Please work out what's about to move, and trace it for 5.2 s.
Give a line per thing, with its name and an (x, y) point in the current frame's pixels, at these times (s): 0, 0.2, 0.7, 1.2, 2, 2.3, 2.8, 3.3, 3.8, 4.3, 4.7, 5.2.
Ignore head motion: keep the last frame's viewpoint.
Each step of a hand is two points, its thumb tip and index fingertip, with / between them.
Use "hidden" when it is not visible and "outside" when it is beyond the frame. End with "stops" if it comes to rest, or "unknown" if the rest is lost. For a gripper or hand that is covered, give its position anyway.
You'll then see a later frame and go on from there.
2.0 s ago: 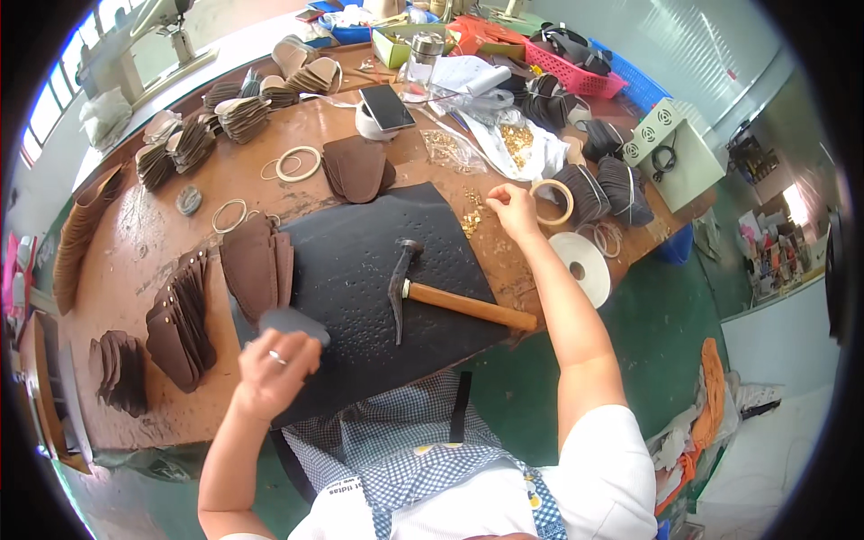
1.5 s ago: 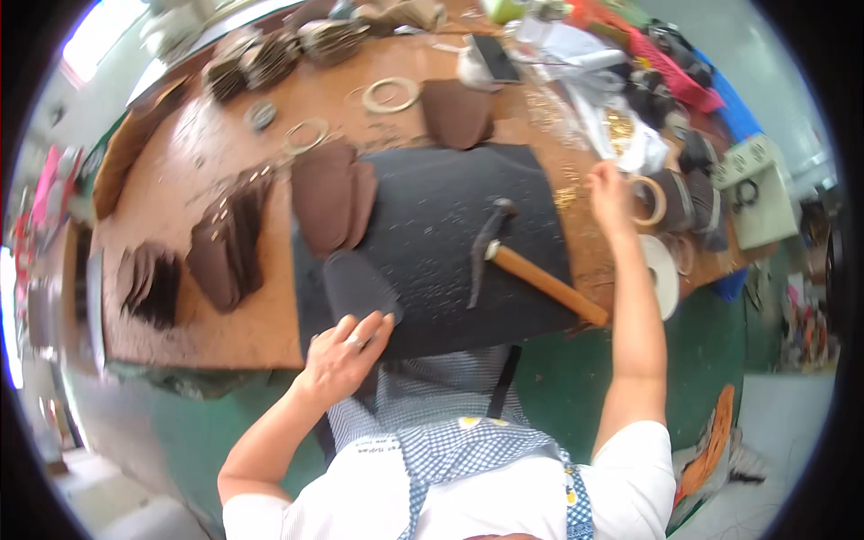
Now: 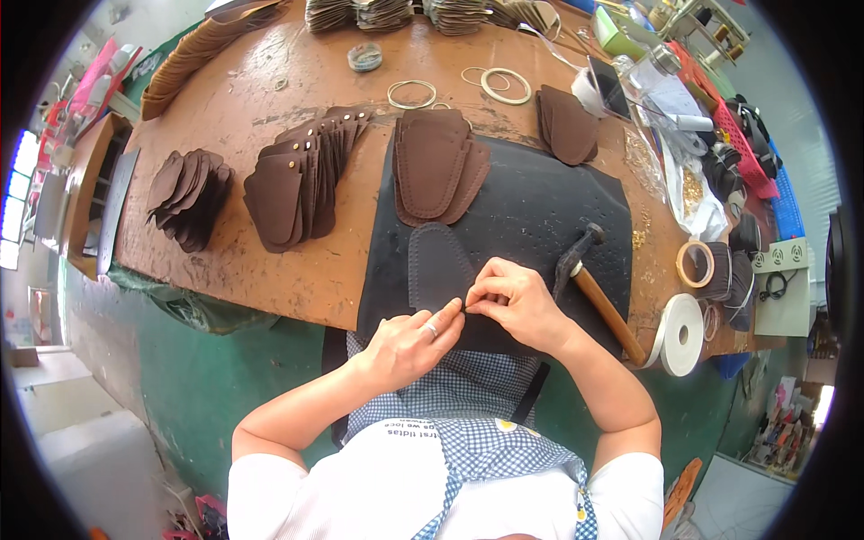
hammer with wooden handle: (595, 293) (595, 293) (595, 293) (595, 293) (595, 293) (595, 293) (595, 293) (595, 293) (595, 293) (590, 289) (584, 303) (582, 306)
brown leather piece: (437, 270) (434, 270) (435, 270) (434, 268) (432, 270) (432, 270) (447, 277) (482, 264) (473, 287) (477, 290) stops
small metal punch: hidden hidden hidden hidden hidden hidden (413, 349) (431, 235) (441, 253) (421, 249) (461, 220) (478, 230)
left hand: (438, 338)/(454, 318) (437, 339)/(453, 318) (437, 340)/(456, 318) (433, 339)/(455, 318) (432, 338)/(457, 319) (409, 336)/(435, 310) (419, 311)/(446, 294) (471, 235)/(471, 233) (453, 249)/(450, 235) (436, 245)/(442, 235) (478, 238)/(476, 231) (489, 244)/(484, 237)
right hand: (474, 307)/(471, 302) (470, 304)/(469, 296) (468, 306)/(470, 299) (469, 306)/(469, 297) (471, 304)/(475, 295) (473, 314)/(473, 304) (559, 297)/(554, 293) (583, 290)/(580, 285) (570, 287)/(566, 284) (590, 304)/(601, 293) (579, 311)/(586, 305) (578, 311)/(585, 303)

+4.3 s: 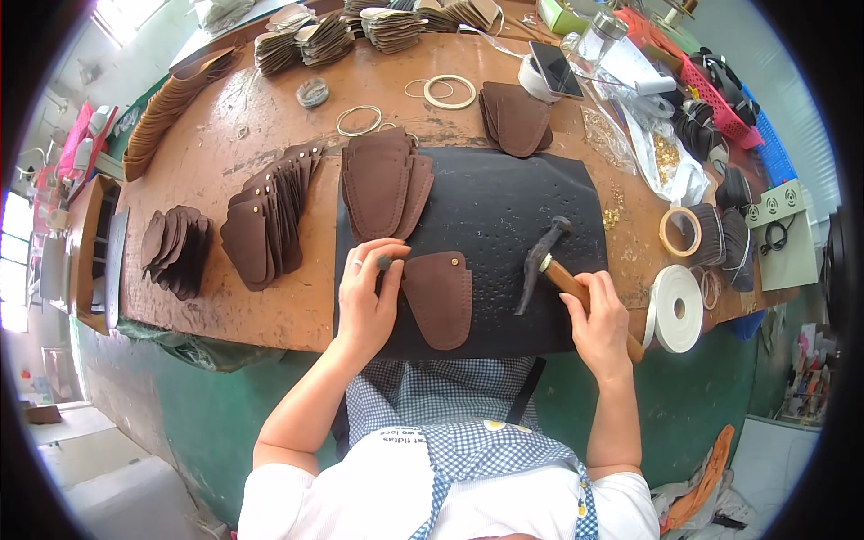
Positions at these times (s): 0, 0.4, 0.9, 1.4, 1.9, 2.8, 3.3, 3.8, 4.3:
hammer with wooden handle: (567, 279) (557, 295) (554, 299) (593, 252) (680, 262) (572, 284) stops
brown leather piece: (439, 297) (439, 297) (447, 301) (448, 302) (453, 303) (450, 300) (441, 364) (258, 250) (251, 246)
small metal punch: (382, 267) (419, 233) (439, 239) (456, 247) (464, 246) (429, 307) (407, 343) hidden hidden
left hand: (397, 261)/(400, 251) (438, 248)/(436, 241) (452, 251)/(447, 245) (461, 259)/(448, 254) (469, 256)/(453, 255) (437, 275)/(422, 257) (417, 351)/(419, 340) (254, 202)/(235, 188) (375, 172)/(361, 147)
right hand: (569, 295)/(578, 281) (553, 305)/(562, 297) (552, 305)/(559, 296) (585, 282)/(588, 245) (647, 296)/(637, 274) (529, 285)/(527, 272) (450, 347)/(447, 337) (542, 279)/(538, 270) (624, 228)/(624, 223)

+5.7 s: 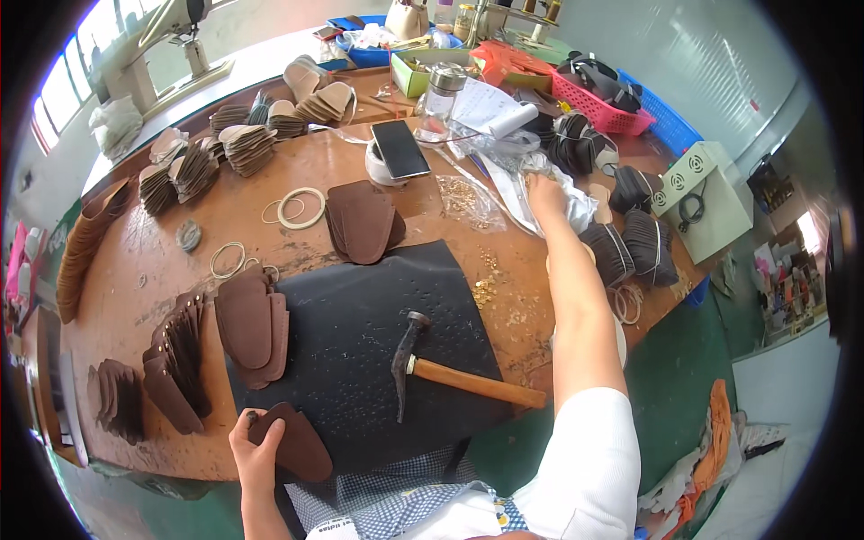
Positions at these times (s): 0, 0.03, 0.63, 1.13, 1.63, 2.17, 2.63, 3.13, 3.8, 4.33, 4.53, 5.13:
brown leather piece: (296, 441) (296, 441) (296, 441) (297, 445) (309, 448) (315, 456) (321, 462) (330, 460) (330, 465) stops
small metal punch: hidden hidden (252, 410) (267, 410) (284, 409) (296, 415) (310, 432) stops
left hand: (280, 421)/(272, 421) (281, 421)/(273, 422) (278, 415)/(272, 414) (285, 412)/(284, 409) (303, 415)/(307, 407) (313, 423)/(318, 410) (326, 433)/(327, 422) (328, 429)/(329, 419) (335, 437)/(330, 428) stops
right hand: (530, 175)/(536, 180) (534, 174)/(540, 182) (485, 243)/(496, 259) (497, 251)/(499, 250) (368, 395)/(364, 384) (333, 420)/(327, 417) (338, 433)/(336, 418) (343, 426)/(337, 415) (343, 430)/(339, 419) (338, 435)/(336, 427) (340, 435)/(337, 428) (338, 436)/(340, 419)

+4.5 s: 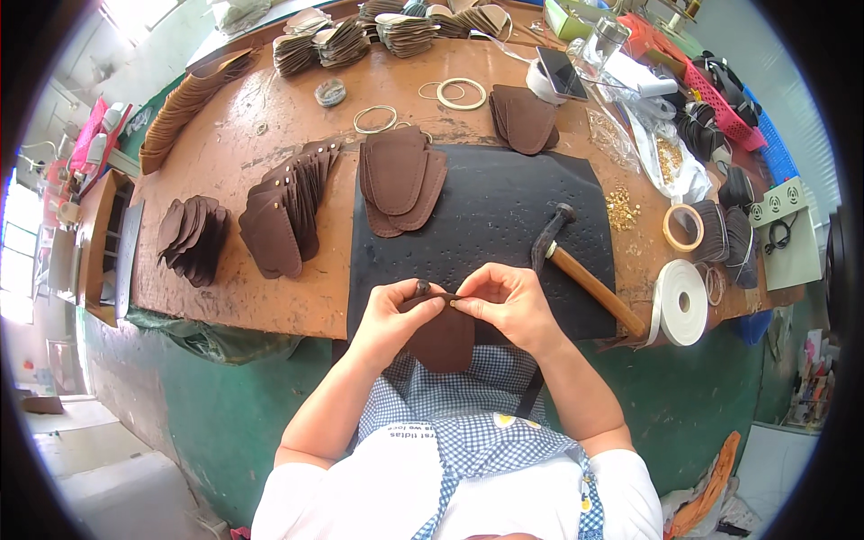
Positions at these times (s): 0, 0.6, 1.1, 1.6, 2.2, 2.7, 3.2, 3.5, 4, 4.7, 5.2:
brown leather piece: (441, 333) (440, 331) (442, 334) (435, 245) (409, 277) (421, 269) (422, 269) (420, 270) (418, 270) (426, 329) (433, 304)
small metal punch: (423, 288) (424, 288) (441, 293) (398, 264) hidden hidden hidden hidden hidden (368, 363) (374, 264)
left hand: (441, 303)/(442, 300) (446, 304)/(443, 300) (452, 309)/(446, 305) (417, 252)/(422, 242) (404, 337)/(433, 307) (425, 331)/(446, 304) (428, 337)/(446, 309) (429, 336)/(443, 312) (428, 328)/(430, 305) (380, 322)/(387, 312) (393, 261)/(387, 251)
right hand: (458, 303)/(458, 295) (457, 304)/(463, 287) (461, 312)/(468, 286) (589, 226)/(587, 222) (607, 176)/(611, 176) (611, 168)/(609, 166) (460, 295)/(456, 289) (455, 300)/(454, 297) (452, 297)/(452, 292) (525, 297)/(521, 292) (563, 286)/(561, 279)

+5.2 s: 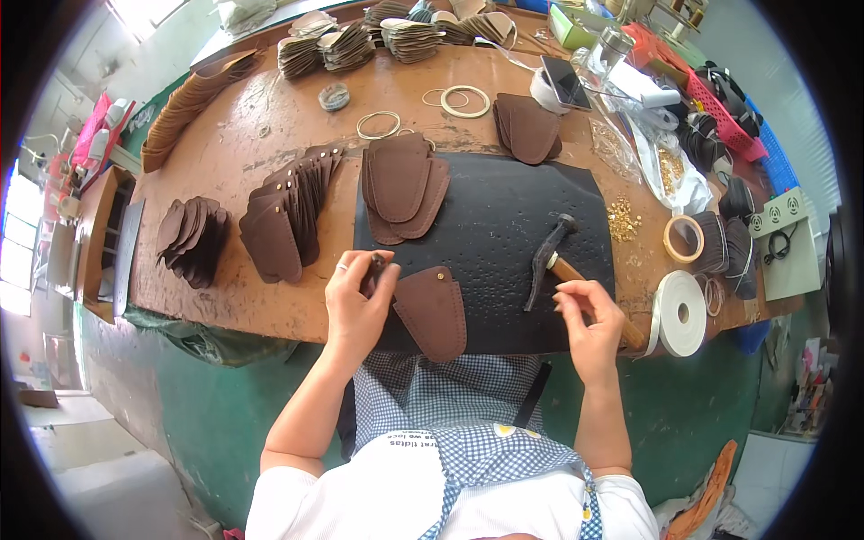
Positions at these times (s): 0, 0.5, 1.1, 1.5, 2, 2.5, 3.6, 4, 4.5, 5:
hammer with wooden handle: (575, 281) (582, 280) (547, 297) (593, 272) (502, 282) (572, 289) stops
brown leather piece: (432, 310) (432, 310) (438, 319) (443, 320) (444, 320) (441, 312) (271, 258) stops
brown leather piece: (397, 178) (397, 178) (397, 178) (397, 178) (397, 178) (397, 178) (398, 181) (450, 323) (439, 332) (446, 334)
small metal punch: (374, 270) (385, 262) (426, 257) (441, 264) (440, 267) (411, 273) (410, 277) (410, 278) (405, 293) (423, 305)
left hand: (393, 268)/(388, 257) (411, 268)/(410, 256) (440, 270)/(435, 262) (449, 272)/(437, 266) (456, 274)/(444, 269) (416, 280)/(409, 265) (407, 170)/(392, 141) (443, 283)/(442, 270) (440, 308)/(446, 293) (451, 312)/(453, 300)
right hand: (563, 296)/(561, 289) (585, 294)/(592, 290) (559, 314)/(564, 310) (590, 301)/(583, 261) (527, 308)/(527, 276) (576, 304)/(589, 286) (631, 244)/(633, 240) (488, 298)/(489, 286) (463, 298)/(461, 292) (471, 309)/(473, 292)

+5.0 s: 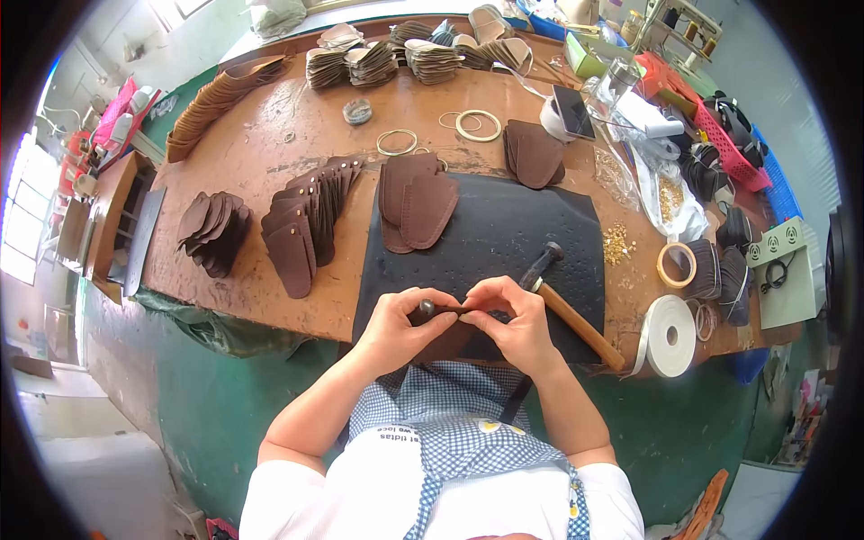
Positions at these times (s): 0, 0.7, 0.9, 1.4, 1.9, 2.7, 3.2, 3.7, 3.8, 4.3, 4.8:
brown leather piece: (444, 336) (473, 348) (479, 334) (477, 341) (414, 339) (445, 333) (456, 350) stops
small metal punch: (425, 309) (439, 301) (453, 295) (465, 322) (390, 332) (418, 370) (411, 309) (410, 311) (411, 312) stops
left hand: (450, 317)/(453, 307) (472, 313)/(475, 307) (484, 308)/(486, 302) (481, 327)/(481, 310) (414, 329)/(406, 313) (440, 336)/(444, 327) (458, 318)/(453, 313) (451, 320)/(450, 315) (451, 320)/(451, 316) (451, 327)/(452, 318) (452, 328)/(451, 318)
right hand: (468, 316)/(471, 300) (495, 324)/(500, 317) (499, 315)/(505, 307) (493, 318)/(501, 297) (426, 318)/(419, 276) (462, 330)/(471, 317) (472, 322)/(479, 288) (462, 325)/(468, 297) (463, 325)/(468, 302) (469, 323)/(469, 316) (464, 327)/(469, 312)

